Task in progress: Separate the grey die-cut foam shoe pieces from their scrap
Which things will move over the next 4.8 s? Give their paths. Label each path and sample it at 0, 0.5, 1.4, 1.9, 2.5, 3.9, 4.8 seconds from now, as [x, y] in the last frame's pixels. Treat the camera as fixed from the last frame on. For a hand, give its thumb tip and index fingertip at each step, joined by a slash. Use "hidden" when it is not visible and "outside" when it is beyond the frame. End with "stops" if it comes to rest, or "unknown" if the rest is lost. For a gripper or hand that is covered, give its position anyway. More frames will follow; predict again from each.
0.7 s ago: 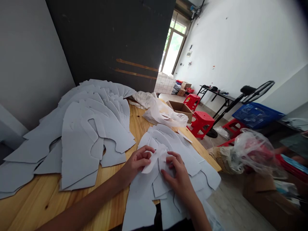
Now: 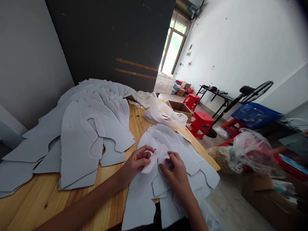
right hand: [162, 164]/[163, 160] [163, 162]/[162, 163] [163, 165]/[163, 165] [163, 165]/[162, 165] [162, 163]/[164, 165] [162, 160]/[163, 156] [163, 158]/[163, 156]

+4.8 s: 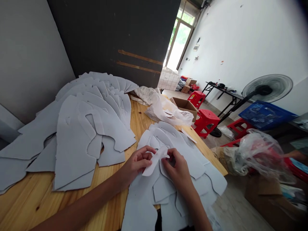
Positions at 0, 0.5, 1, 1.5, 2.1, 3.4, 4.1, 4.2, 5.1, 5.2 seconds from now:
left hand: [153, 163]/[155, 155] [153, 161]/[154, 154] [153, 161]/[154, 154] [152, 160]/[154, 153] [150, 159]/[151, 151] [149, 160]/[151, 152] stops
right hand: [165, 160]/[166, 157] [165, 163]/[166, 161] [165, 163]/[166, 161] [165, 161]/[165, 158] [164, 160]/[165, 157] [164, 158]/[165, 159] [163, 156]/[164, 152] [162, 155]/[164, 155] [161, 152]/[162, 150] [160, 151]/[164, 155]

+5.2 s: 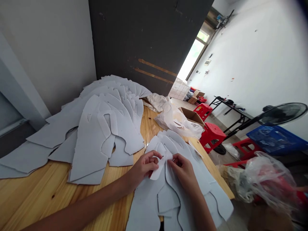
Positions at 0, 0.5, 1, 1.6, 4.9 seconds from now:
white U-shaped strip: [162, 163] [162, 163] [161, 162] [157, 159] [161, 174]
right hand: [168, 160]/[171, 164] [169, 158]/[170, 153] [168, 156]/[168, 158] [168, 154]/[167, 157] [167, 162]/[167, 162]

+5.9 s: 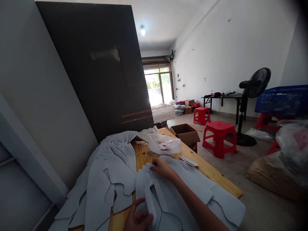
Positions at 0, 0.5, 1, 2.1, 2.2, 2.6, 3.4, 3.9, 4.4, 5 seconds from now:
white U-shaped strip: [152, 198] [165, 195] [163, 198] [159, 201] stops
grey foam shoe piece: [162, 196] [175, 201] [170, 209] stops
left hand: [154, 208]/[145, 199] [165, 203]/[157, 190] [162, 209]/[152, 195] unknown
right hand: [152, 168]/[153, 168] [165, 170]/[168, 174] [157, 182]/[161, 183] [154, 185]/[157, 186] stops

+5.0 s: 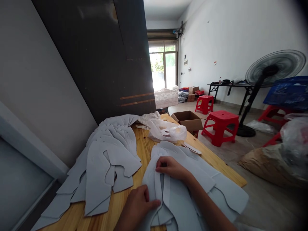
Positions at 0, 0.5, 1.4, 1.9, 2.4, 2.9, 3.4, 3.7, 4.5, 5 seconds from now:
left hand: [155, 202]/[148, 202] [159, 199]/[161, 196] [159, 198]/[163, 191] [158, 200]/[162, 181] [152, 178]/[153, 172] [154, 171]/[154, 175] [157, 172]/[156, 173] [157, 173]/[156, 177] stops
right hand: [156, 170]/[158, 171] [155, 171]/[158, 171] [154, 171]/[156, 170] [154, 174]/[155, 171] [164, 165]/[167, 172] [166, 170]/[168, 174] [166, 172]/[169, 175] stops

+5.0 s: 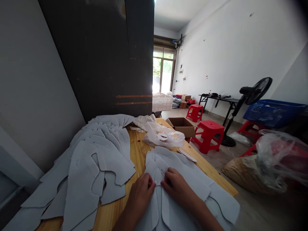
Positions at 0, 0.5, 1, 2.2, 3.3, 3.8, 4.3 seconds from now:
white U-shaped strip: [160, 193] [159, 188] [160, 189] [167, 193] [166, 193] stops
grey foam shoe piece: [168, 204] [163, 195] [164, 196] [170, 199] [169, 196] [168, 195] [171, 197]
left hand: [153, 183]/[153, 187] [151, 181]/[144, 168] [149, 178]/[147, 171] [161, 211]/[166, 189] [171, 210]/[166, 180] [170, 206]/[166, 180] [171, 221]/[165, 179]
right hand: [163, 182]/[167, 186] [166, 185]/[164, 164] [166, 181]/[161, 164] [167, 222]/[166, 230] [172, 213]/[167, 202] [169, 207]/[170, 212] [175, 172]/[175, 175]

